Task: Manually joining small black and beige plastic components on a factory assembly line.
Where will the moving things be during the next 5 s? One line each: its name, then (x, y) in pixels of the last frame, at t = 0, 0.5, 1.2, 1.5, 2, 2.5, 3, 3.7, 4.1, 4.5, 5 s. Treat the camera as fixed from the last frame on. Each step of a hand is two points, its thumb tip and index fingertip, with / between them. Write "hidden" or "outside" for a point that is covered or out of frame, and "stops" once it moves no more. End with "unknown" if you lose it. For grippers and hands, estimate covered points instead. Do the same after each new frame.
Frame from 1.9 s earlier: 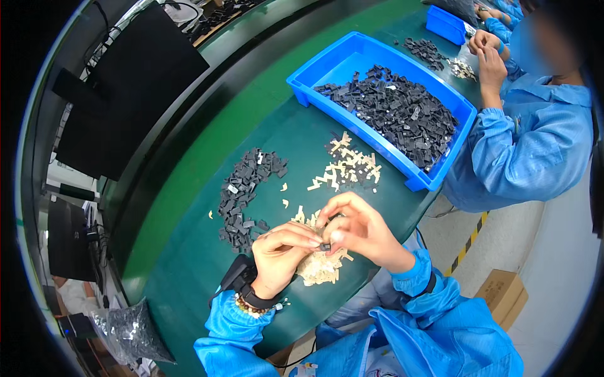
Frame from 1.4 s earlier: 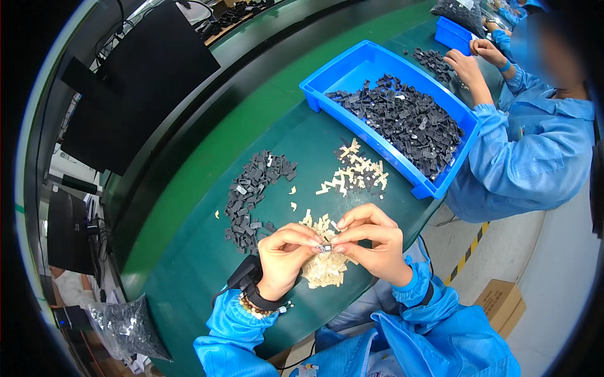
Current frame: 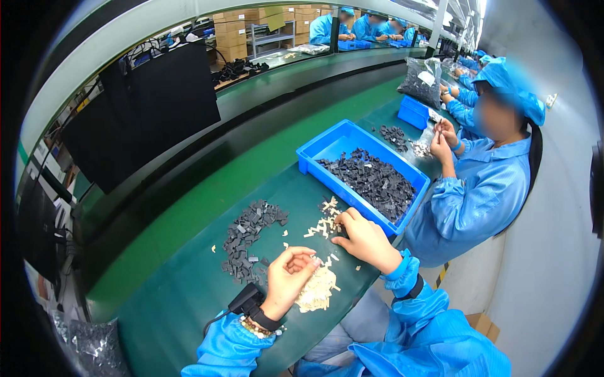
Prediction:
small beige-backed black strip: hidden hidden (333, 230) (330, 239) (332, 232) (323, 268) (324, 280) (324, 283) (326, 290) (322, 291) (321, 286)
left hand: (318, 263)/(313, 252) (317, 260)/(312, 252) (320, 243)/(318, 233) (324, 241)/(324, 236) (326, 234)/(329, 221) (315, 271)/(315, 265) (317, 280)/(315, 276) (313, 279)/(314, 278) (311, 289)/(321, 283) (308, 289)/(319, 283) (310, 285)/(316, 282)
right hand: (335, 241)/(339, 223) (342, 233)/(345, 228) (341, 233)/(341, 229) (336, 242)/(336, 236) (340, 236)/(341, 234) (329, 268)/(326, 263) (325, 280)/(325, 272) (325, 283)/(326, 277) stops

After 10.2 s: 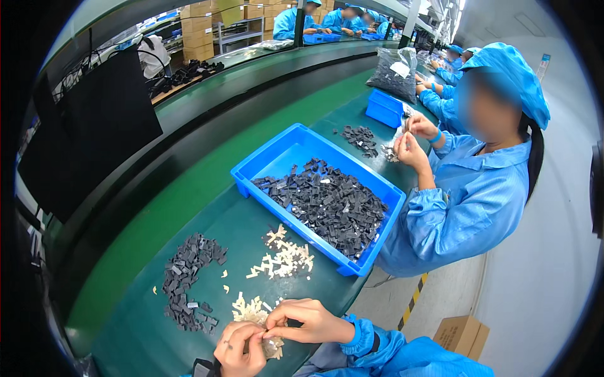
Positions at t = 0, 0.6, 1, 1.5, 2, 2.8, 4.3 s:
left hand: (257, 331)/(260, 328) (255, 328)/(253, 329) (257, 329)/(256, 330) (255, 329)/(257, 326) (256, 328)/(258, 326) (242, 312)/(242, 310) (271, 330)/(264, 326)

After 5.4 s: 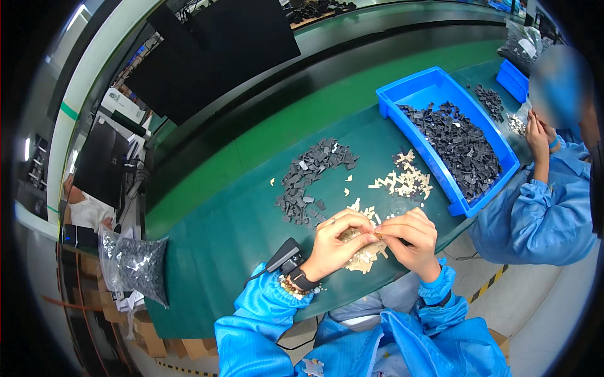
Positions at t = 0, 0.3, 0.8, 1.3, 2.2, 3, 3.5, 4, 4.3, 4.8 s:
small beige-backed black strip: (376, 232) (375, 231) (389, 212) (387, 211) (377, 217) hidden hidden hidden hidden hidden
small black plastic piece: hidden hidden hidden hidden (370, 222) (371, 231) (370, 231) (371, 230) (374, 235) (380, 240)
left hand: (373, 237)/(369, 230) (370, 236)/(368, 231) (322, 207)/(317, 200) (324, 213)/(322, 205) (365, 229)/(370, 215) (362, 233)/(364, 228) (361, 234)/(362, 227) (362, 233)/(364, 227) (363, 235)/(365, 232) (369, 240)/(373, 234)
right hand: (382, 233)/(381, 230) (382, 232)/(383, 229) (388, 217)/(391, 216) (388, 217)/(390, 215) (382, 224)/(383, 219) (379, 229)/(382, 230) (378, 231)/(378, 233) (377, 230)/(379, 231) (379, 236)/(385, 234) (385, 241)/(399, 223)

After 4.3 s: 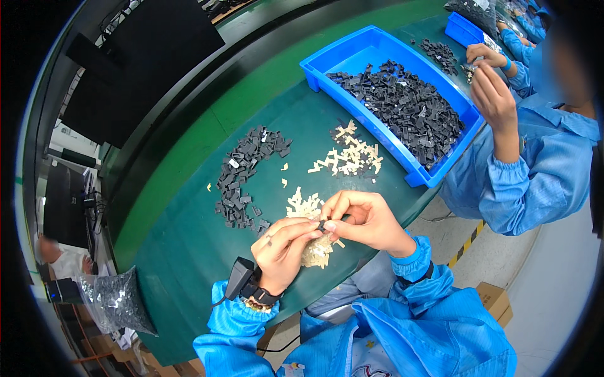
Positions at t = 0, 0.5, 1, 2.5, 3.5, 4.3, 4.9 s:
right hand: (327, 226)/(334, 222) (335, 232)/(349, 207) (330, 225)/(331, 216) (403, 187)/(400, 180) (356, 155)/(352, 146) (346, 151)/(339, 144) (332, 226)/(332, 221)

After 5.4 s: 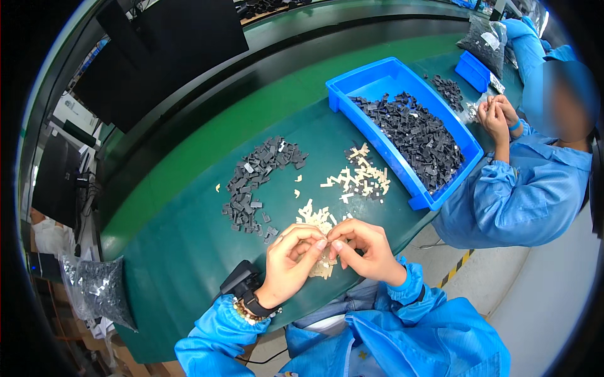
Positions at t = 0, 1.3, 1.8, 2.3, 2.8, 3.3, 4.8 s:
left hand: (320, 245)/(322, 236) (323, 250)/(325, 245) (325, 251)/(327, 246) (321, 248)/(324, 242) (325, 255)/(321, 251) stops

